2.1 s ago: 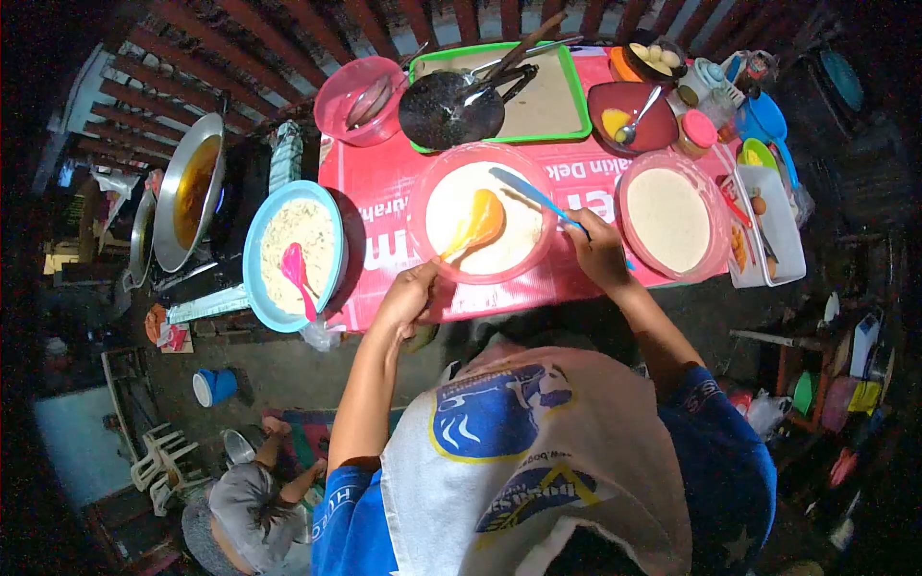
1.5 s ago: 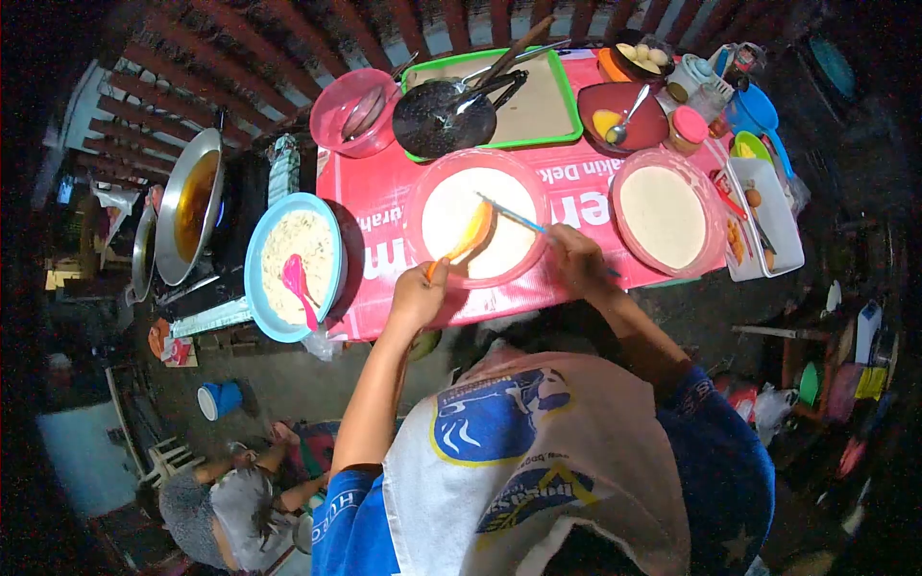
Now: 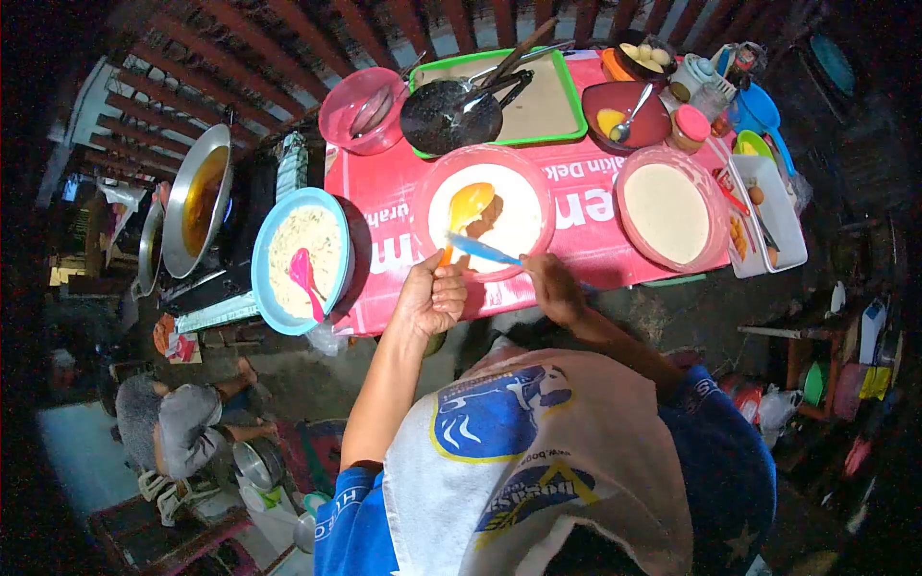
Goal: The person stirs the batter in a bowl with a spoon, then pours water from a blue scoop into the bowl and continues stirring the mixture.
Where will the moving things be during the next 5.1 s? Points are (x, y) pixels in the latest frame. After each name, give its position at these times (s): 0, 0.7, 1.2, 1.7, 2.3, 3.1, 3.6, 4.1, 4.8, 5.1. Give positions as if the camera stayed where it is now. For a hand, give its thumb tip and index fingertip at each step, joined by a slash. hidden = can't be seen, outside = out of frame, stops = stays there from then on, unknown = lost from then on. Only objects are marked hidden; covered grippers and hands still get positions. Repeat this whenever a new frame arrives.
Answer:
orange plastic ladle: (464, 215) (456, 224) (460, 242) (439, 241) (430, 236) (428, 227) (433, 233) (448, 231) (464, 239) (447, 236)
blue spatula: (504, 258) (549, 229) (532, 251) (511, 247) (524, 229) (488, 229) (546, 240) (518, 224) (531, 218) (514, 234)
left hand: (441, 249)/(436, 275) (432, 262)/(430, 288) (441, 274)/(431, 283) (427, 276)/(416, 286) (404, 277)/(397, 283) (409, 275)/(408, 252) (412, 272)/(407, 277) (426, 271)/(422, 274) (430, 264)/(421, 294) (433, 264)/(418, 280)
right hand: (530, 272)/(524, 263) (567, 249)/(564, 241) (557, 259)/(550, 250) (532, 264)/(528, 257) (550, 247)/(540, 234) (508, 238)/(502, 229) (568, 257)/(559, 246) (536, 234)/(529, 225) (546, 233)/(540, 223) (531, 250)/(529, 247)

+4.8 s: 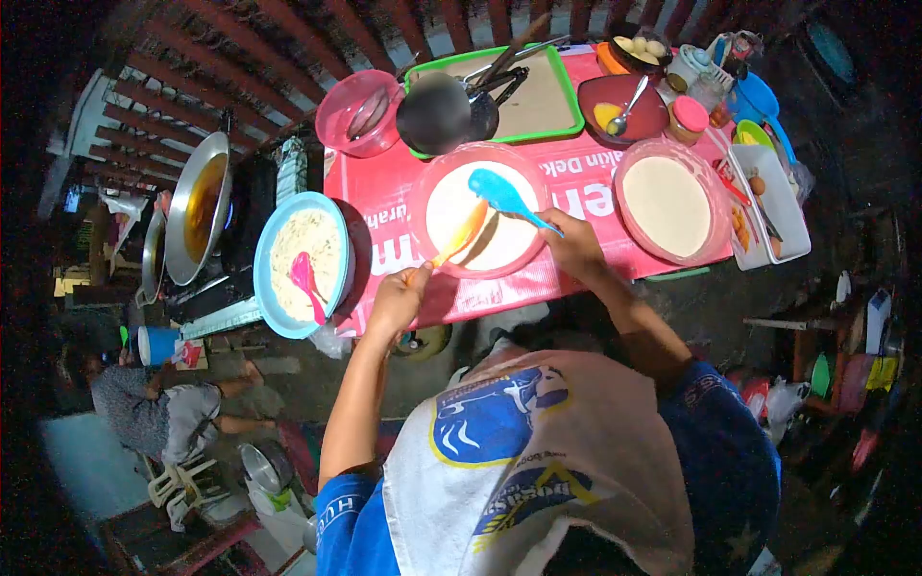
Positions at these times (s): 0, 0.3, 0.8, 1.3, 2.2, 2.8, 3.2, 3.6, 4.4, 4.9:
orange plastic ladle: (461, 238) (447, 235) (451, 233) (432, 232) (442, 240) (451, 206) (460, 137) (499, 215) (462, 198) (519, 214)
blue spatula: (527, 215) (514, 231) (493, 235) (519, 232) (540, 228) (546, 106) (560, 114) stops
left hand: (428, 264)/(419, 294) (430, 264)/(416, 280) (424, 261)/(409, 278) (411, 265)/(398, 279) (414, 276)/(421, 303) (447, 250)/(457, 251) (502, 237)/(500, 223) (419, 316)/(431, 314) (413, 389)/(419, 388) (404, 392)/(410, 392)
right hand: (544, 230)/(538, 220) (530, 247)/(528, 244) (519, 247)/(513, 235) (536, 248)/(528, 232) (560, 248)/(555, 236) (545, 121)/(547, 116) (480, 167)/(488, 173) (509, 199)/(510, 192) (469, 196)/(469, 190) (504, 199)/(501, 197)

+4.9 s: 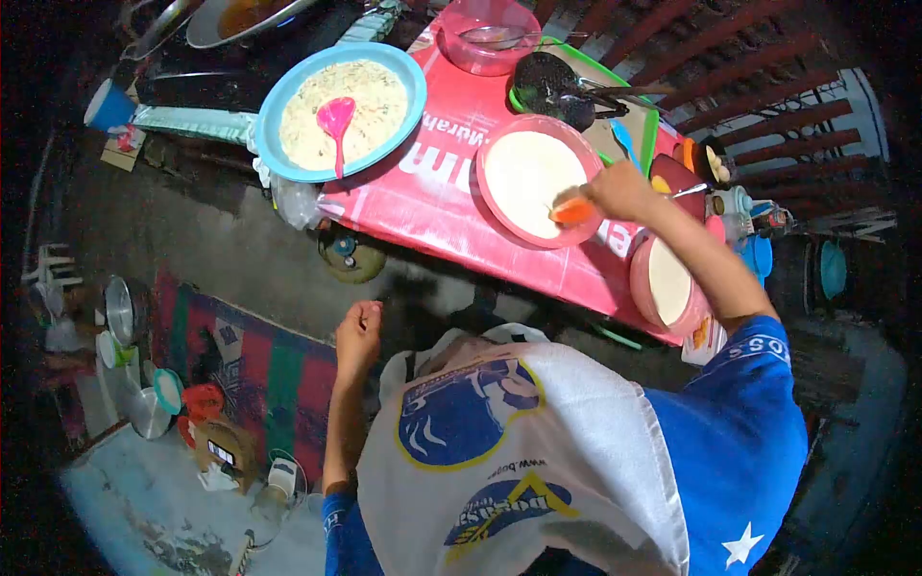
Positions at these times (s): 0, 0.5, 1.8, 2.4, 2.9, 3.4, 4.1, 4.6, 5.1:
orange plastic ladle: (571, 210) (550, 178) (547, 200) (540, 209) (540, 209) (568, 194) (554, 171) (539, 198) (558, 174)
blue water scoop: (755, 258) (755, 258) (755, 260) (806, 242) (490, 166) (408, 235) (451, 211) (450, 198) (456, 158)
left hand: (376, 305)/(377, 308) (390, 301)/(390, 301) (658, 228)/(652, 229) (754, 271)/(751, 277) (598, 253)/(593, 254) (462, 310)/(463, 310) (505, 272)/(506, 274) (499, 257)/(499, 264) (504, 220)/(487, 211)
right hand: (593, 193)/(587, 190) (559, 189)/(568, 190) (757, 282)/(763, 288) (811, 302)/(819, 291) (602, 231)/(597, 225) (591, 220)/(592, 192) (586, 168)/(585, 162) (569, 205)/(562, 199) (583, 183)/(577, 179)

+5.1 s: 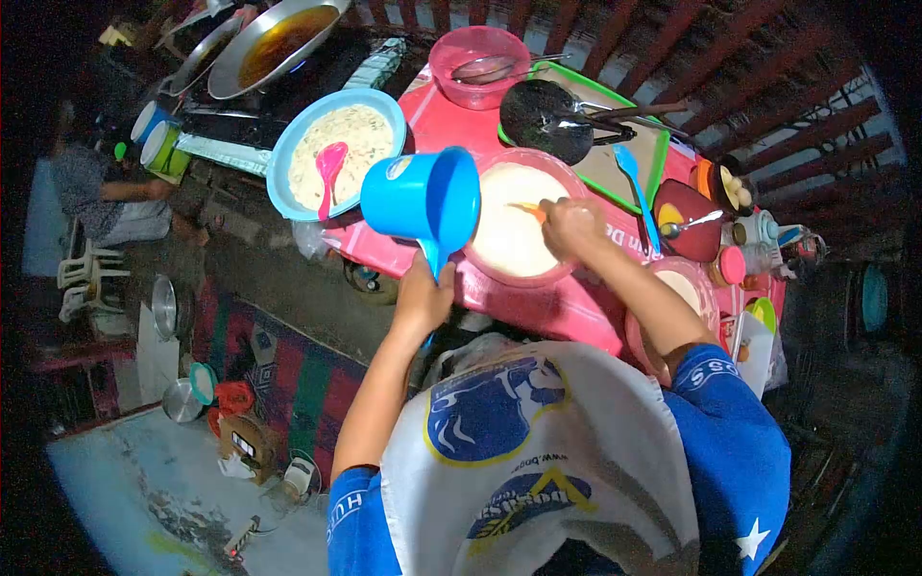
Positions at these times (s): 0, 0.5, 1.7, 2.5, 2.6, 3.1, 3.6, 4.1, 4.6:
orange plastic ladle: (533, 210) (558, 191) (525, 186) (530, 186) (513, 180) (550, 186) (530, 185) (542, 253) (550, 247)
blue water scoop: (424, 202) (450, 182) hidden (384, 226) (381, 228) (389, 221) (396, 219) (383, 226) (390, 229)
left hand: (450, 263)/(438, 254) (470, 250)/(455, 243) unknown
right hand: (552, 220)/(547, 216) (580, 198)/(582, 197) (547, 196)/(550, 194) (552, 206)/(551, 197) (536, 196)/(535, 188) (568, 202)/(573, 201) (547, 198)/(550, 194) (568, 262)/(567, 255) (565, 232)/(557, 228)

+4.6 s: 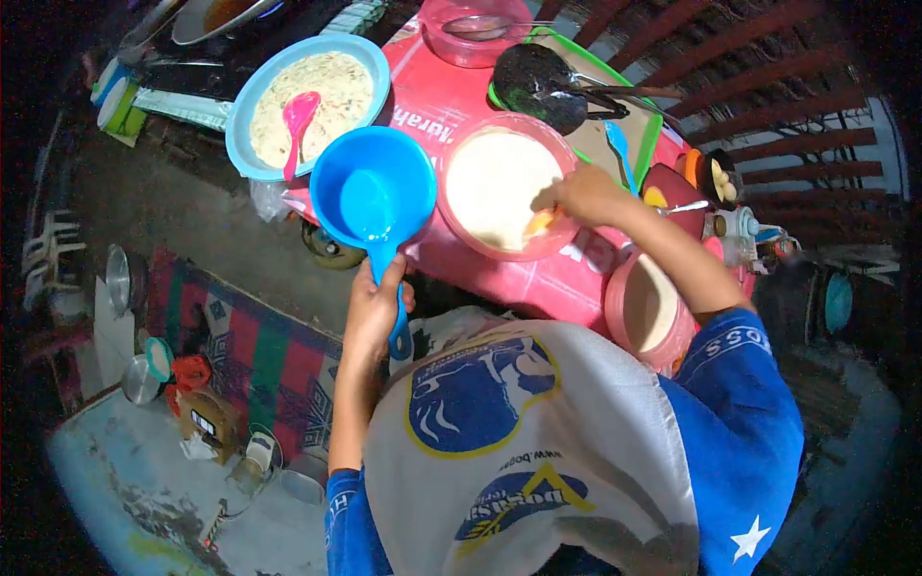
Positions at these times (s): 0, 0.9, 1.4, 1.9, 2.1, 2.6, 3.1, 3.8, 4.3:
orange plastic ladle: (540, 222) (504, 213) (535, 187) (532, 214) (510, 195) (520, 181) (546, 175) (515, 191) (537, 166)
blue water scoop: (373, 194) (374, 198) (369, 206) (377, 191) (384, 185) (388, 174) (394, 168) (404, 159) (414, 147)
left hand: (402, 253)/(405, 264) (401, 259)/(403, 269) (399, 266)/(402, 272) (405, 258)/(405, 261) (412, 253)/(409, 257) (418, 245)/(414, 251) (422, 240)/(416, 242) (434, 239)/(422, 237) (436, 229)/(422, 210)
right hand: (561, 208)/(552, 204) (530, 220)/(533, 212) (550, 201)/(549, 194) (551, 221)/(545, 211) (524, 207)/(522, 194) (533, 193)/(531, 187) (550, 194)/(547, 191) (531, 201)/(522, 189) (547, 182)/(544, 178)

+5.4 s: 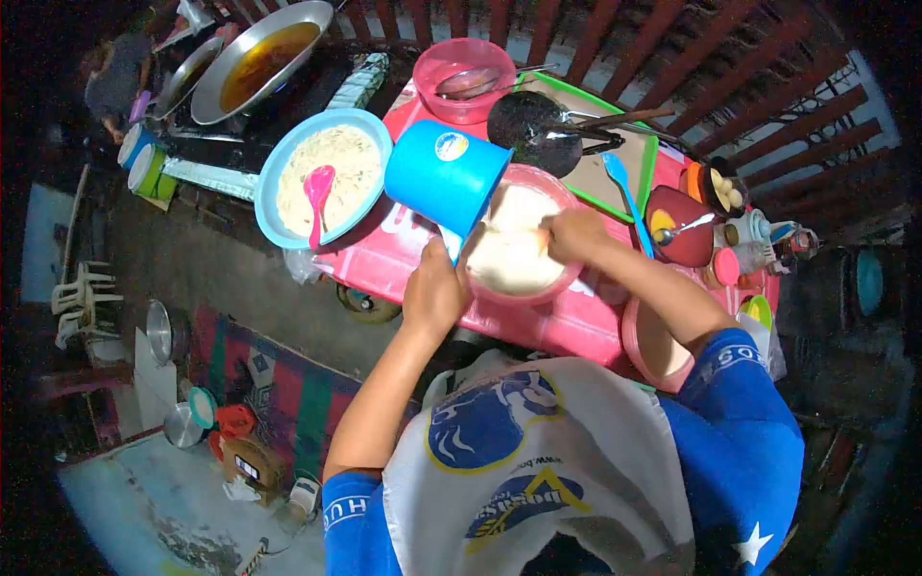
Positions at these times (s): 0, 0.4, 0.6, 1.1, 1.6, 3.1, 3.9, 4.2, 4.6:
orange plastic ladle: (543, 239) (523, 222) (534, 238) (516, 254) (527, 220) (485, 224) (566, 241) (526, 262) (521, 230)
blue water scoop: (445, 179) (444, 175) (421, 181) (384, 223) (387, 273) (385, 292) (397, 282) (395, 270) (397, 271)
left hand: (457, 262)/(443, 252) (463, 256)/(449, 244) (455, 248)/(449, 249) (428, 295)/(420, 296) (425, 334)/(417, 339) (431, 338)/(426, 343) (439, 334)/(432, 336) (428, 327)/(421, 328) (419, 336)/(411, 338)
right hand: (551, 242)/(551, 235) (538, 231)/(535, 229) (554, 241)/(551, 238) (539, 255)/(530, 247) (537, 229)/(534, 223) (508, 229)/(513, 222) (581, 249)/(581, 240) (556, 274)/(556, 261) (532, 245)/(542, 245)

